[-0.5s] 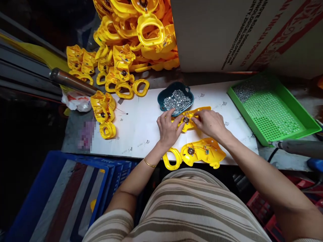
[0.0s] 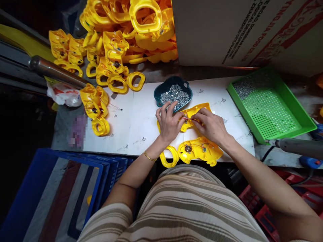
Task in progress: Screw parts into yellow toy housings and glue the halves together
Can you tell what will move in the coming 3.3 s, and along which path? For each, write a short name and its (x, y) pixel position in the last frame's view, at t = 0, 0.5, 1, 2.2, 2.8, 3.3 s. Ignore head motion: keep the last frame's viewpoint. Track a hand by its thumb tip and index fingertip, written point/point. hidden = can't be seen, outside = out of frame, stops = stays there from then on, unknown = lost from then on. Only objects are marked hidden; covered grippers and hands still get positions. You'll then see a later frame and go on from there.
left hand: (184, 116)/(183, 115) (185, 116)/(184, 115) (186, 116)/(187, 114) (208, 115)/(205, 117) stops
right hand: (193, 121)/(191, 120) (190, 116)/(186, 114) (198, 113)/(196, 113) (218, 115)/(214, 110) (214, 118)/(208, 112) (212, 116)/(206, 113)

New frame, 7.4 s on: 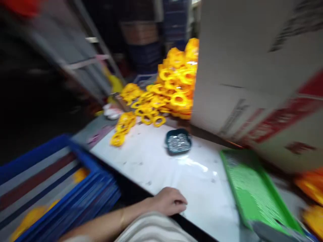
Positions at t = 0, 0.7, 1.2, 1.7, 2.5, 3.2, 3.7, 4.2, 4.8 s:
yellow toy housing with loop handle: hidden (120, 133) (130, 156) (168, 169) (181, 174) (185, 173) stops
yellow toy housing with loop handle: hidden (124, 127) (140, 149) (188, 184) (204, 193) (206, 194) (207, 191) stops
left hand: (186, 211)/(187, 211) (124, 130)/(119, 125) (137, 165)/(127, 147) (167, 186)/(160, 161) (178, 187)/(175, 164) (199, 196)/(202, 191) (206, 197)/(204, 198) (199, 192)/(203, 176) (199, 193)/(205, 173)

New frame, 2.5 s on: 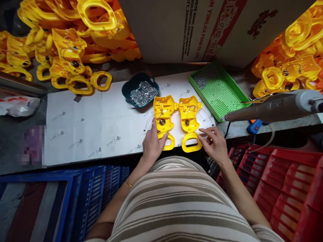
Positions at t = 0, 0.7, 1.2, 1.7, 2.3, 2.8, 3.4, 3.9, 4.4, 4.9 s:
left hand: (166, 133)/(153, 118) (185, 128)/(187, 122) (191, 124)/(190, 126) (184, 125)/(183, 110) (185, 126)/(184, 108) (185, 124)/(187, 106) (182, 123)/(189, 105) (184, 122)/(186, 104) (191, 134)/(183, 110) (186, 139)/(185, 118)
right hand: (199, 136)/(198, 130) (195, 125)/(192, 125) (192, 128)/(191, 123) (192, 125)/(192, 121) (189, 123)/(187, 120) (192, 122)/(189, 120) (187, 121)/(187, 124) (214, 127)/(215, 121) (198, 128)/(195, 126) (191, 129)/(188, 128)

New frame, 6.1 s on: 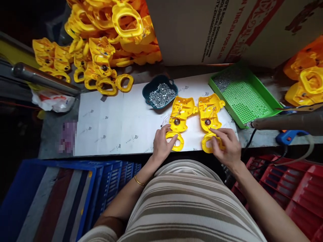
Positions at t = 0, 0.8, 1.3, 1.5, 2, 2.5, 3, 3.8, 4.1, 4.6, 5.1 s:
yellow toy housing with loop handle: (179, 122) (181, 126) (181, 126) (181, 125) (183, 127) (184, 127) (185, 126) (184, 125) stops
left hand: (175, 136)/(170, 126) (177, 135)/(177, 130) (183, 134)/(181, 133) (181, 133)/(179, 132) (175, 133)/(174, 128) (180, 133)/(175, 118) (180, 131)/(177, 115) (179, 129)/(180, 113) (181, 130)/(181, 112) (170, 129)/(170, 127) (183, 131)/(182, 133)
right hand: (213, 138)/(210, 129) (184, 129)/(183, 129) (184, 129)/(184, 127) (183, 134)/(182, 130) (185, 130)/(183, 126) (184, 129)/(184, 127) (186, 129)/(184, 125) (186, 127)/(185, 125) (186, 127)/(186, 124) (190, 132)/(186, 129) (180, 134)/(179, 136)

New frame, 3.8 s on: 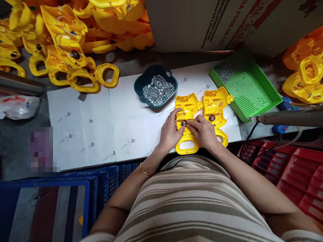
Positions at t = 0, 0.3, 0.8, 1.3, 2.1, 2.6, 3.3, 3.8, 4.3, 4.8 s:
left hand: (181, 127)/(181, 110) (183, 128)/(183, 109) (171, 128)/(170, 126) (190, 133)/(186, 132) (184, 134)/(182, 132) (185, 133)/(185, 134) (182, 139)/(177, 125) (182, 139)/(177, 125) (182, 141)/(176, 128) (183, 122)/(179, 121)
right hand: (188, 125)/(186, 122) (188, 125)/(186, 121) (195, 132)/(190, 128) (187, 136)/(183, 137) (185, 132)/(184, 132) (187, 134)/(187, 132) (190, 129)/(188, 129) (189, 132)/(187, 130) (196, 141)/(186, 134) (190, 116)/(189, 113)

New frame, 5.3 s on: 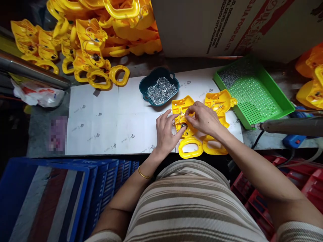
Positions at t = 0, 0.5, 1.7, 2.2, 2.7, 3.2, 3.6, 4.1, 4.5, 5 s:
yellow toy housing with loop handle: (186, 126) (184, 127) (186, 132) (185, 133) (185, 133) (183, 133) stops
gray electric screwdriver: (294, 126) (294, 126) (294, 126) (294, 126) (294, 126) (294, 126) (294, 126) (294, 126) (318, 115) outside
left hand: (184, 127)/(178, 117) (183, 128)/(185, 119) (187, 119)/(187, 116) (187, 119)/(187, 116) (187, 119)/(187, 116) (186, 118)/(187, 116) stops
right hand: (187, 116)/(186, 115) (190, 112)/(187, 110) (193, 120)/(189, 116) (191, 118)/(188, 116) (191, 118)/(188, 116) (267, 137)/(256, 134) (284, 129)/(305, 114) (317, 151)/outside (271, 114)/(270, 110) (294, 79)/(304, 65)

